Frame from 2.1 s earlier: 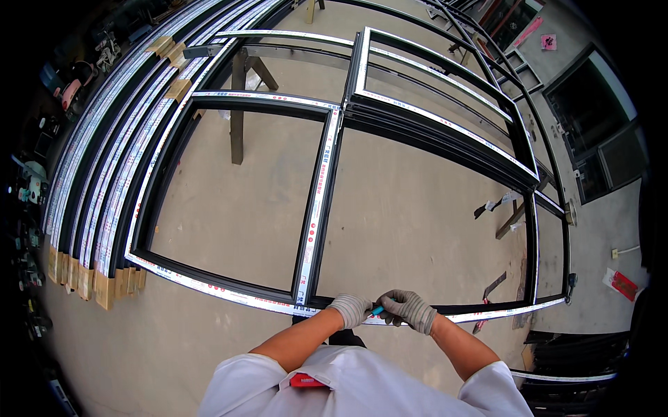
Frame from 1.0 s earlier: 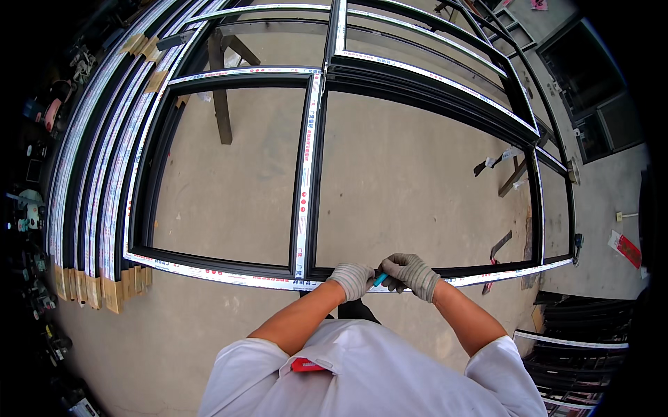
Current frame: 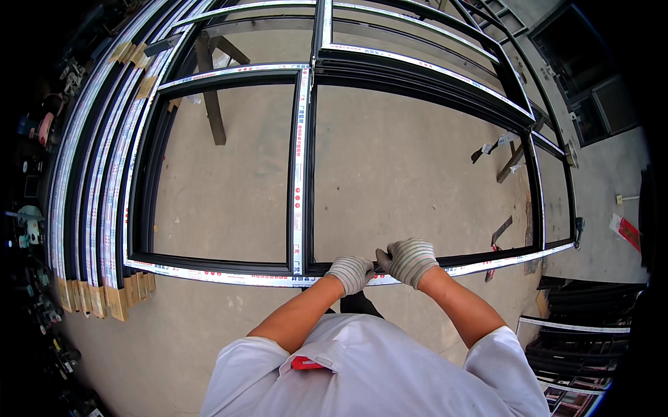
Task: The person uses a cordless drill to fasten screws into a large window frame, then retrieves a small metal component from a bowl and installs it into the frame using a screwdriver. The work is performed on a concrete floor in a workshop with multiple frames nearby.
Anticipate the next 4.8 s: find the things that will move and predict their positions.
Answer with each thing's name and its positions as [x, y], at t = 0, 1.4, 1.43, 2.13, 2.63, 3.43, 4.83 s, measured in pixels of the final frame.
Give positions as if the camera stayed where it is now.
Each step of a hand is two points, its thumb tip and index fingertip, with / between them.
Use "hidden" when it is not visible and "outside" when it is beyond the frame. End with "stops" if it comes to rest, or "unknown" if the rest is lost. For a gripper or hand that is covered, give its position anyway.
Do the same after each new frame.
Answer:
teal T-handle hex screwdriver: hidden [382, 259] [380, 259] [383, 262] [399, 261] [423, 284] [497, 301]
small silver metal block: hidden hidden hidden hidden [343, 254] [371, 254] [495, 265]
small black plastic piece: hidden hidden hidden hidden [335, 262] [353, 269] hidden
left hand: [373, 275]/[366, 273] [362, 273]/[362, 271] [362, 273]/[362, 271] [364, 269]/[358, 269] [342, 248]/[356, 244] [366, 250]/[377, 240] [492, 265]/[500, 257]
right hand: [381, 252]/[395, 260] [382, 263]/[383, 257] [382, 264]/[382, 257] [388, 269]/[385, 261] [403, 264]/[402, 254] [427, 288]/[425, 279] [502, 304]/[495, 301]

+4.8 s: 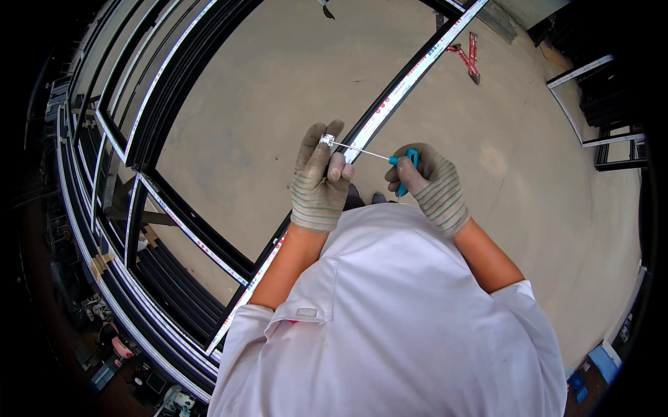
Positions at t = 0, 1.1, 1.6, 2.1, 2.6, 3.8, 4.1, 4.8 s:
teal T-handle hex screwdriver: [396, 161] [476, 71] [444, 31] hidden hidden [436, 31] [448, 29] [446, 27]
small silver metal block: [327, 140] [424, 73] [421, 52] hidden hidden [434, 51] stops
left hand: [323, 145]/[323, 124] [430, 78]/[422, 71] [424, 54]/[418, 54] [438, 53]/[432, 57] [430, 58]/[428, 57] [438, 56]/[432, 53] stops
right hand: [403, 160]/[398, 159] [482, 73]/[476, 69] [453, 33]/[447, 28] [446, 22]/[437, 24] [436, 26]/[427, 30] [438, 27]/[433, 24] [430, 22]/[434, 29] [437, 20]/[426, 20]

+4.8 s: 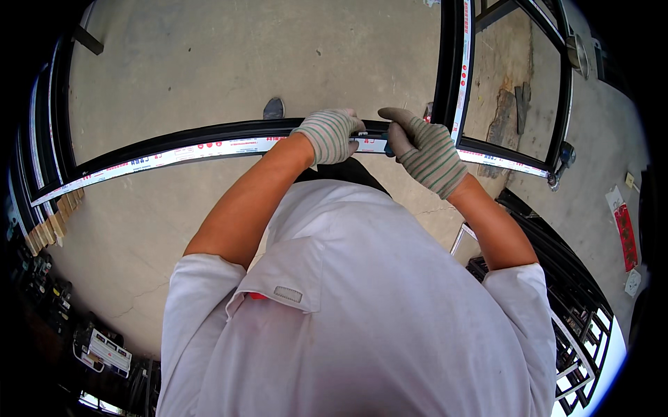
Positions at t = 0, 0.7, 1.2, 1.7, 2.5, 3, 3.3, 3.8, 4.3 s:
teal T-handle hex screwdriver: [388, 146] [383, 143] [384, 134] [383, 153] [383, 130] [378, 141] [391, 135] [378, 136] [389, 146]
right hand: [390, 131]/[387, 112] [386, 125]/[388, 132] [385, 132]/[390, 115] [379, 123]/[385, 127] [382, 139]/[401, 135] [385, 131]/[389, 124] [385, 132]/[392, 106] [383, 120]/[392, 120] [387, 127]/[389, 126]

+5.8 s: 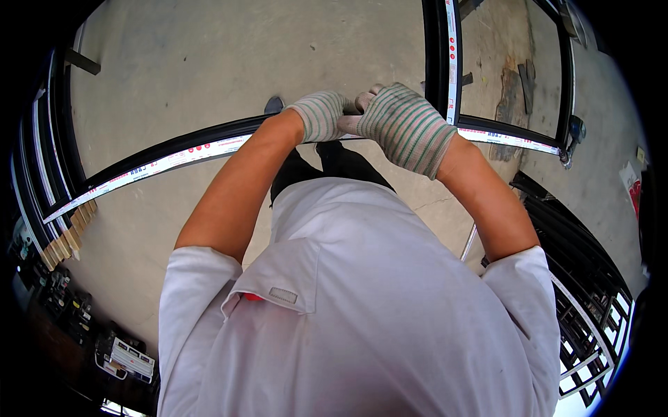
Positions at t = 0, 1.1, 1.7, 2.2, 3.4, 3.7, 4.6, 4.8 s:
teal T-handle hex screwdriver: hidden hidden hidden hidden [204, 176] [208, 227] [101, 231] [86, 214]
small black plastic piece: hidden hidden hidden hidden [170, 153] [167, 205] [100, 216] [89, 218]
left hand: [352, 125]/[358, 118] [356, 125]/[355, 123] [359, 129]/[366, 123] [351, 132]/[359, 124] [166, 160]/[169, 126] [161, 203]/[162, 182] [99, 222]/[97, 214] [88, 229]/[88, 217]
right hand: [376, 125]/[342, 121] [392, 132]/[367, 116] [398, 136]/[377, 114] [388, 125]/[369, 114] [203, 175]/[191, 168] [208, 228]/[198, 220] [106, 228]/[96, 228] [87, 215]/[88, 208]

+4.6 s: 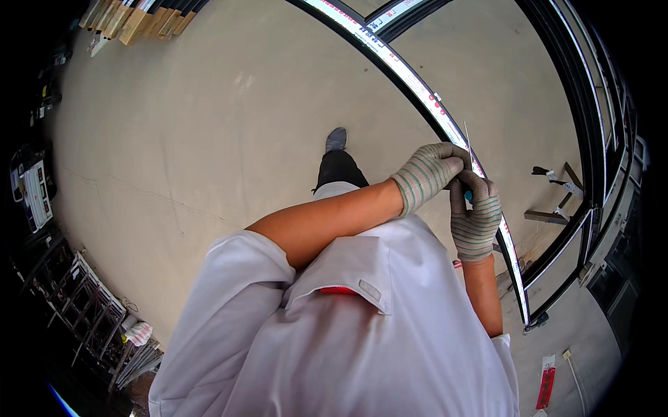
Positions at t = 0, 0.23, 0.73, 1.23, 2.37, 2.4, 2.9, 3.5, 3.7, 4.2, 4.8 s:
teal T-handle hex screwdriver: [469, 188] [485, 158] [456, 151] [463, 149] [467, 157] [467, 157] [466, 152] [468, 144] [481, 143] [477, 145] [471, 140]
small black plastic piece: [474, 174] [461, 148] [429, 143] [399, 129] [404, 100] [405, 98] [415, 94] [421, 88] [423, 87] [422, 94] [415, 88]
left hand: [458, 165]/[471, 165] [451, 148]/[460, 144] [422, 142]/[425, 138] [399, 134]/[398, 123] [405, 87]/[386, 94] [406, 87]/[388, 93] [417, 88]/[400, 88] [416, 95]/[419, 77] [421, 95]/[420, 79] [414, 101]/[420, 87] [409, 97]/[413, 82]
right hand: [458, 183]/[465, 172] [473, 150]/[473, 145] [446, 146]/[442, 139] [450, 148]/[450, 136] [456, 162]/[461, 154] [456, 162]/[461, 154] [458, 159]/[461, 148] [461, 147]/[466, 129] [472, 141]/[475, 129] [466, 138]/[466, 129] [462, 130]/[459, 124]

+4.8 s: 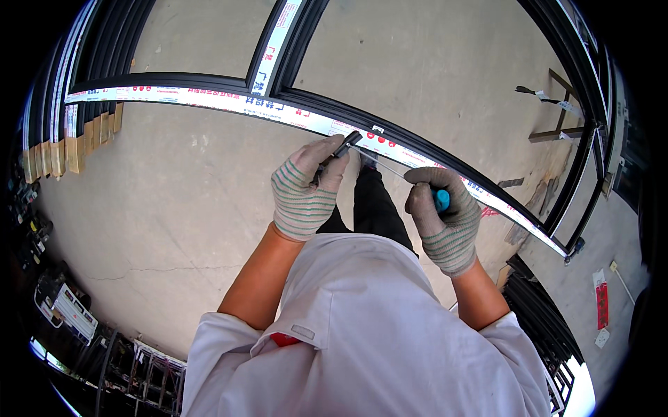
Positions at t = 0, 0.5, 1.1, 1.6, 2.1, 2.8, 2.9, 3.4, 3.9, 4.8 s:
teal T-handle hex screwdriver: [432, 194] [426, 205] [426, 200] [437, 181] [439, 146] [349, 117] [341, 116] [317, 110] [303, 117] [290, 119]
small black plastic piece: [345, 145] [332, 150] [325, 147] [342, 127] [350, 129] [289, 96] [285, 96] hidden hidden hidden
left hand: [344, 159]/[339, 141] [329, 167]/[323, 147] [322, 163]/[316, 144] [340, 143]/[337, 123] [348, 138]/[348, 121] [297, 99]/[289, 86] [293, 96]/[284, 83] [286, 95]/[249, 62] [288, 94]/[255, 66] [288, 94]/[254, 66]
right hand: [419, 184]/[412, 178] [409, 198]/[403, 187] [404, 193]/[399, 185] [423, 171]/[421, 158] [420, 148]/[408, 151] [343, 119]/[339, 116] [334, 117]/[336, 117] [312, 109]/[325, 111] [306, 117]/[314, 106] [308, 122]/[311, 106]

